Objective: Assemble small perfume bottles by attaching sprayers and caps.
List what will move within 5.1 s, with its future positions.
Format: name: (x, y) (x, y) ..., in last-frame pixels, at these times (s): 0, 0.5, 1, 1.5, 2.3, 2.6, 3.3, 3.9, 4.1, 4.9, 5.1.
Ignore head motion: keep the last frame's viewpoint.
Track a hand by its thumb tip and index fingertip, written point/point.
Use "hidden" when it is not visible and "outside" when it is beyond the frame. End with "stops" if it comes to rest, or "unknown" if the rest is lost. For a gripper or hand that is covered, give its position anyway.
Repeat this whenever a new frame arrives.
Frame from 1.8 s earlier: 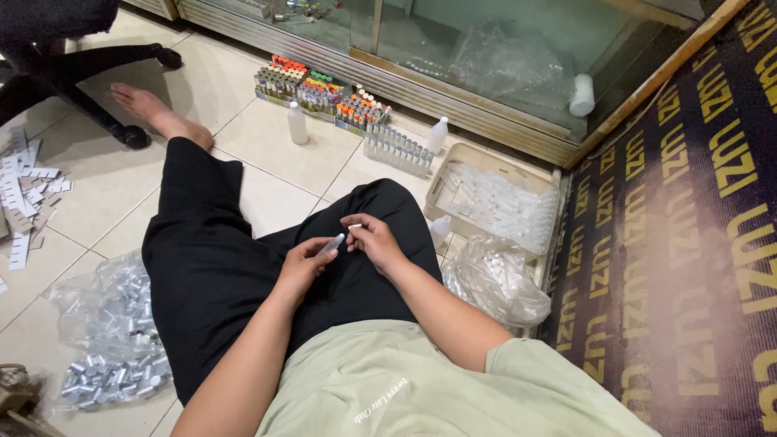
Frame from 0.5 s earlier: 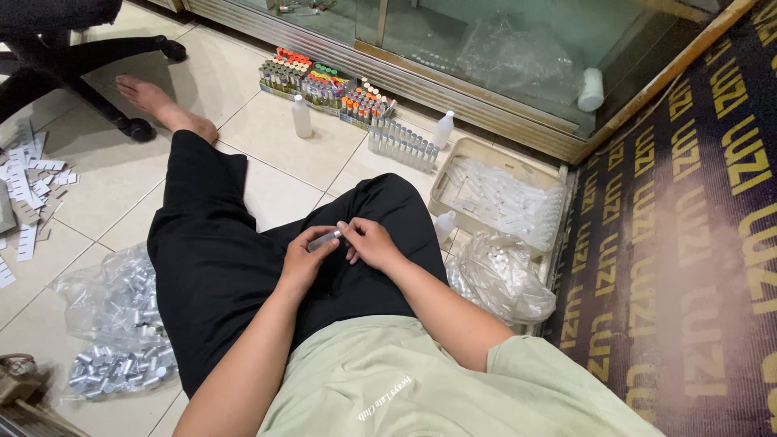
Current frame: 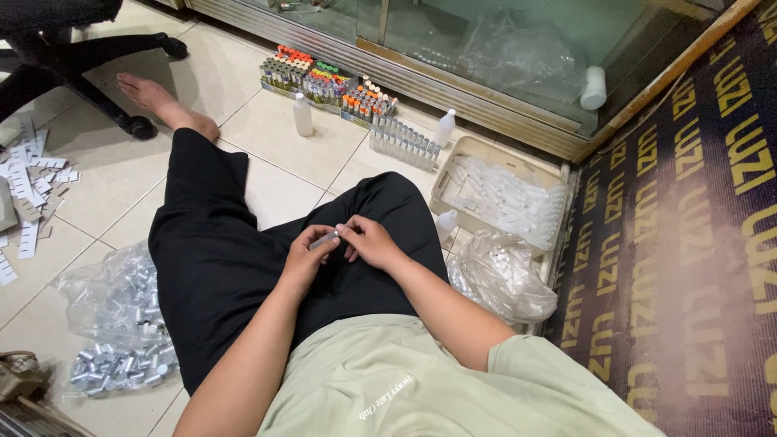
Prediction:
small clear perfume vial: (323, 240) (323, 241) (323, 241) (323, 241) (323, 241) (323, 242) (323, 244) (323, 244) (323, 243) (327, 227) (338, 207)
shiny silver cap: hidden hidden hidden hidden hidden hidden hidden (346, 235) (346, 235) (349, 219) (360, 201)
left hand: (339, 240)/(335, 232) (339, 239)/(335, 234) (340, 240)/(336, 232) (341, 240)/(336, 233) (339, 241)/(335, 233) (340, 241)/(337, 233) (343, 245)/(338, 234) (344, 246)/(338, 235) (345, 244)/(338, 235) (344, 226)/(337, 217) (337, 213)/(329, 199)
right hand: (341, 227)/(344, 235) (339, 227)/(342, 235) (340, 232)/(343, 231) (342, 231)/(344, 233) (339, 234)/(342, 234) (338, 233)/(341, 235) (337, 234)/(340, 239) (337, 239)/(340, 242) (336, 237)/(341, 241) (338, 220)/(339, 225) (352, 203)/(353, 203)

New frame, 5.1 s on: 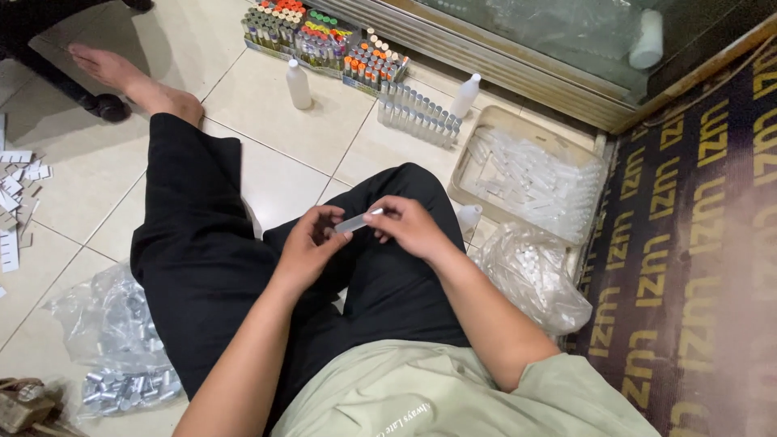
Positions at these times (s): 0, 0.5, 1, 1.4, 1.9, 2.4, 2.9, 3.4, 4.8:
small clear perfume vial: (351, 223) (387, 169) (452, 133) (447, 137) (416, 127) (305, 167) (334, 121) (374, 90) (380, 104)
shiny silver cap: (375, 214) (410, 164) (474, 128) (467, 129) (436, 119) (314, 159) (350, 114) (379, 82) (381, 95)
left hand: (350, 235)/(340, 214) (315, 192)/(311, 187) (295, 198)/(298, 199) (299, 197)/(301, 201) (302, 196)/(301, 199) (298, 175)/(305, 176) (295, 180)/(288, 176) (309, 195)/(305, 189) (323, 195)/(316, 192)
right hand: (367, 219)/(367, 215) (401, 169)/(402, 157) (457, 133)/(460, 124) (455, 133)/(457, 128) (420, 124)/(427, 115) (302, 169)/(302, 162) (338, 122)/(339, 112) (375, 88)/(377, 86) (361, 124)/(361, 119)

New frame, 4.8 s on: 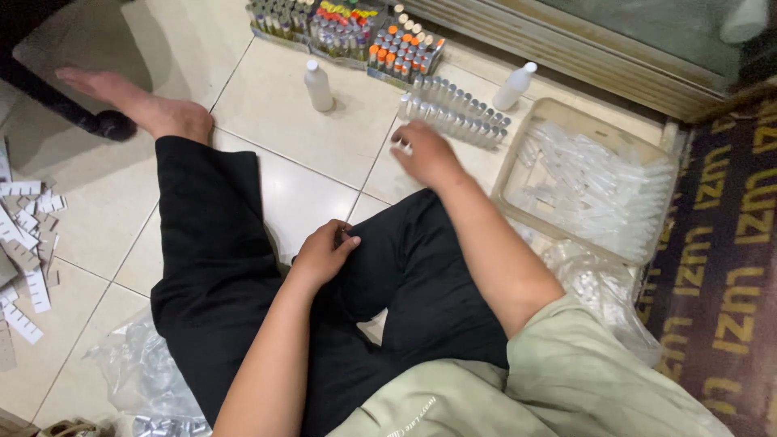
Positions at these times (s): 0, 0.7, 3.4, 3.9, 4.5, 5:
small clear perfume vial: hidden hidden (633, 212) (431, 291) (390, 296) (389, 297)
translucent plastic squeeze bottle with nozzle: (519, 241) (519, 241) (519, 241) (519, 241) (517, 245) (510, 217)
left hand: (356, 238)/(347, 230) (377, 270)/(361, 252) (149, 188)/(83, 206) (426, 320)/(418, 283) (400, 293)/(402, 291) (401, 296)/(403, 292)
right hand: (396, 150)/(395, 142) (451, 305)/(445, 268) (624, 213)/(631, 202) (442, 305)/(437, 301) (534, 241)/(554, 219) (504, 236)/(526, 213)

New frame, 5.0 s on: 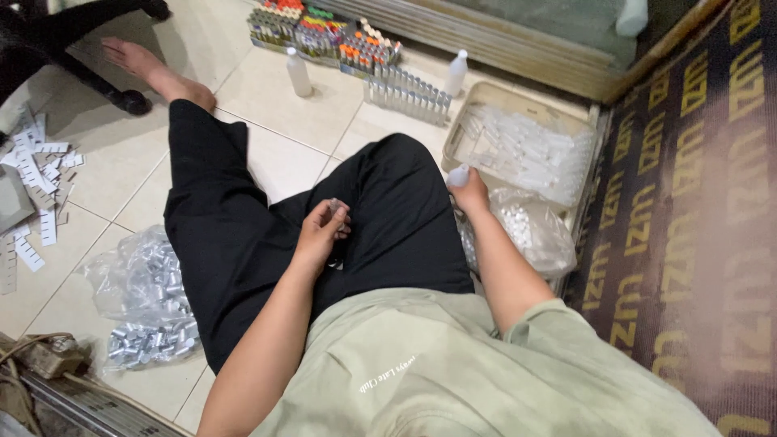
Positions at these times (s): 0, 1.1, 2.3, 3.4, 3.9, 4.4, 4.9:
small clear perfume vial: (334, 210) (328, 211) (348, 214) (349, 213) (354, 210) (351, 210) (346, 214)
translucent plastic squeeze bottle with nozzle: (459, 180) (355, 190) (379, 191) (379, 189) (384, 186) (381, 187) (376, 190)
left hand: (343, 207)/(347, 209) (340, 206)/(338, 211) (359, 208)/(358, 222) (360, 207)/(358, 223) (365, 203)/(363, 218) (362, 204)/(361, 219) (360, 207)/(358, 222)
right hand: (447, 186)/(467, 168) (341, 203)/(345, 169) (379, 197)/(369, 174) (382, 194)/(370, 174) (387, 191)/(376, 171) (384, 191)/(372, 174) (382, 194)/(366, 177)

